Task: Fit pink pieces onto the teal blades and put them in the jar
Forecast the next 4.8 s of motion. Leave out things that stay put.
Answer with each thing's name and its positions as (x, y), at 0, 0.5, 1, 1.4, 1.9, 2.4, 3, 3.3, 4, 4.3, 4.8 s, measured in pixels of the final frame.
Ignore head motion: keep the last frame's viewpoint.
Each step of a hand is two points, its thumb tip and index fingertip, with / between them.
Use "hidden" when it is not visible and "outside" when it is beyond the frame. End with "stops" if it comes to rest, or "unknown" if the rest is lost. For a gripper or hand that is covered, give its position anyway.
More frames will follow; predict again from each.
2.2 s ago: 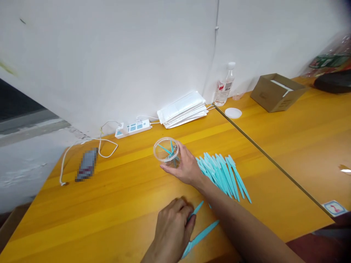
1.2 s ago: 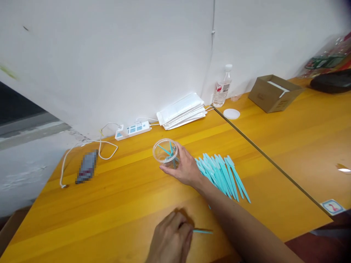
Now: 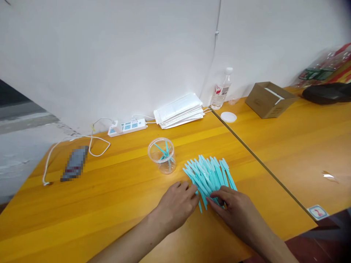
clear plastic jar: (163, 156) (163, 156) (165, 156) (165, 155) (171, 152) (192, 130) (172, 148) (175, 147) (178, 145) (176, 149) (168, 154)
pile of teal blades: (210, 178) (209, 176) (215, 183) stops
teal blade: hidden hidden hidden hidden (167, 144) (184, 151) (139, 122) hidden hidden hidden hidden
teal blade: hidden hidden hidden hidden hidden hidden hidden hidden (164, 169) (172, 140) hidden
teal blade: hidden hidden hidden hidden (186, 187) (186, 187) (186, 187) (186, 187) (186, 187) (186, 187) (198, 187)
left hand: (194, 201)/(195, 200) (192, 204)/(192, 204) (195, 206)/(195, 205) (199, 209)/(200, 211) (159, 146)/(157, 142) (179, 149)/(175, 153) (148, 133)/(146, 131) (169, 156)/(165, 149) (166, 171)/(168, 168) (166, 145)/(164, 142) (199, 188)/(200, 188)
right hand: (210, 196)/(209, 200) (196, 184)/(191, 169) (164, 170)/(163, 143) (166, 168)/(165, 141) (169, 165)/(167, 138) (187, 137)/(194, 118) (170, 158)/(172, 134) (173, 157)/(175, 135) (178, 155)/(178, 132) (175, 159)/(174, 136) (168, 167)/(168, 140)

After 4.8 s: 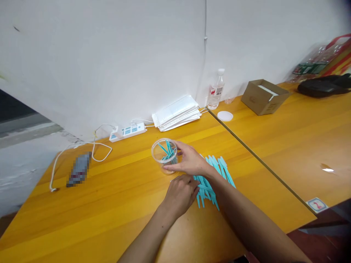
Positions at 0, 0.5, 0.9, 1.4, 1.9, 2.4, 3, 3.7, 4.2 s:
clear plastic jar: (166, 156) (149, 175) (148, 193) (159, 235) (164, 231) (163, 209) (169, 239) (198, 228) (177, 157)
pile of teal blades: (213, 180) (213, 180) (213, 180) (213, 180) (213, 180) (213, 180) (213, 180) (169, 183) (141, 189)
teal blade: (197, 186) (103, 180) hidden hidden hidden hidden hidden hidden hidden
teal blade: hidden hidden (191, 194) (187, 189) (178, 188) (139, 209) hidden hidden hidden
left hand: (198, 187)/(199, 187) (117, 188)/(101, 178) (125, 184)/(129, 181) (184, 190)/(186, 188) (168, 184)/(170, 190) (149, 213)/(153, 206) (181, 187)/(185, 175) (188, 205)/(193, 186) (153, 195)/(163, 184)
right hand: (166, 167)/(165, 142) (149, 191)/(147, 161) (147, 215)/(149, 178) outside/(161, 204) (172, 262)/(168, 201) (161, 230)/(161, 191) (177, 257)/(172, 202) (209, 250)/(194, 203) (175, 168)/(176, 146)

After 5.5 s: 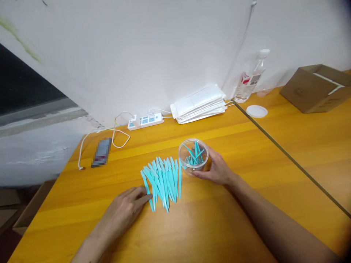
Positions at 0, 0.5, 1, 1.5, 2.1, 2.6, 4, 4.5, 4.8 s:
teal blade: (147, 190) (182, 146) hidden hidden hidden hidden hidden hidden hidden
teal blade: hidden hidden hidden hidden hidden (154, 183) (156, 182) (154, 170) hidden
left hand: (144, 200)/(152, 199) (182, 154)/(170, 127) (153, 191)/(158, 190) (157, 192)/(160, 193) (176, 157)/(175, 149) (159, 193)/(165, 190) (160, 194)/(165, 191) (153, 173)/(156, 168) (171, 159)/(170, 150)

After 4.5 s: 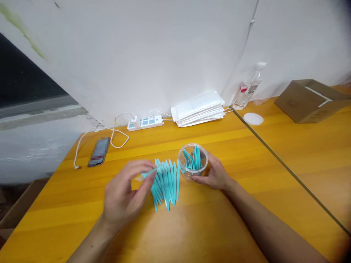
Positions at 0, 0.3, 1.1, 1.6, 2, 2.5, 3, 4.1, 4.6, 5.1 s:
teal blade: hidden hidden (150, 183) (166, 182) (154, 179) hidden hidden hidden hidden hidden
left hand: (153, 174)/(157, 169) (171, 161)/(170, 152) (153, 182)/(163, 171) (165, 170)/(169, 155) (164, 178)/(167, 174) (173, 162)/(175, 148) (175, 190)/(177, 191) (176, 158)/(181, 147) (185, 192)/(185, 193) (186, 151)/(192, 135)

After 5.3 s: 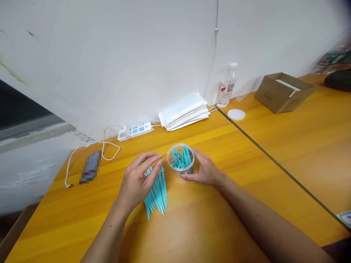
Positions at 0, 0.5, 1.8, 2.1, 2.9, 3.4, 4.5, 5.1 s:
teal blade: hidden hidden (150, 193) (138, 159) hidden hidden hidden hidden
teal blade: hidden hidden hidden hidden (143, 196) (140, 164) hidden hidden
left hand: (160, 166)/(166, 158) (164, 193)/(164, 195) (155, 198)/(158, 199) (145, 169)/(124, 150) (143, 206)/(150, 205) (134, 176)/(105, 157) (154, 209)/(159, 208) (145, 199)/(153, 190)

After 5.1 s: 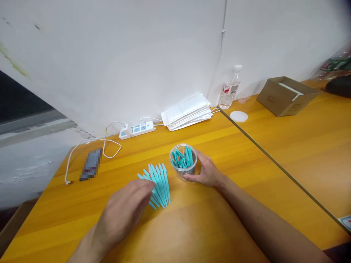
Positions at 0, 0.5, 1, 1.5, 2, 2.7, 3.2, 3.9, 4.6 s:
teal blade: hidden (148, 197) (150, 204) (178, 155) hidden hidden hidden hidden hidden
teal blade: hidden hidden hidden hidden (148, 190) (180, 155) hidden hidden hidden
teal blade: hidden hidden hidden hidden hidden hidden (147, 190) (147, 152) hidden
left hand: (149, 197)/(159, 189) (154, 175)/(160, 162) (146, 205)/(149, 205) (172, 162)/(178, 151) (150, 195)/(153, 198) (182, 166)/(191, 152) (151, 197)/(157, 197) (152, 163)/(122, 140) (145, 195)/(147, 197)

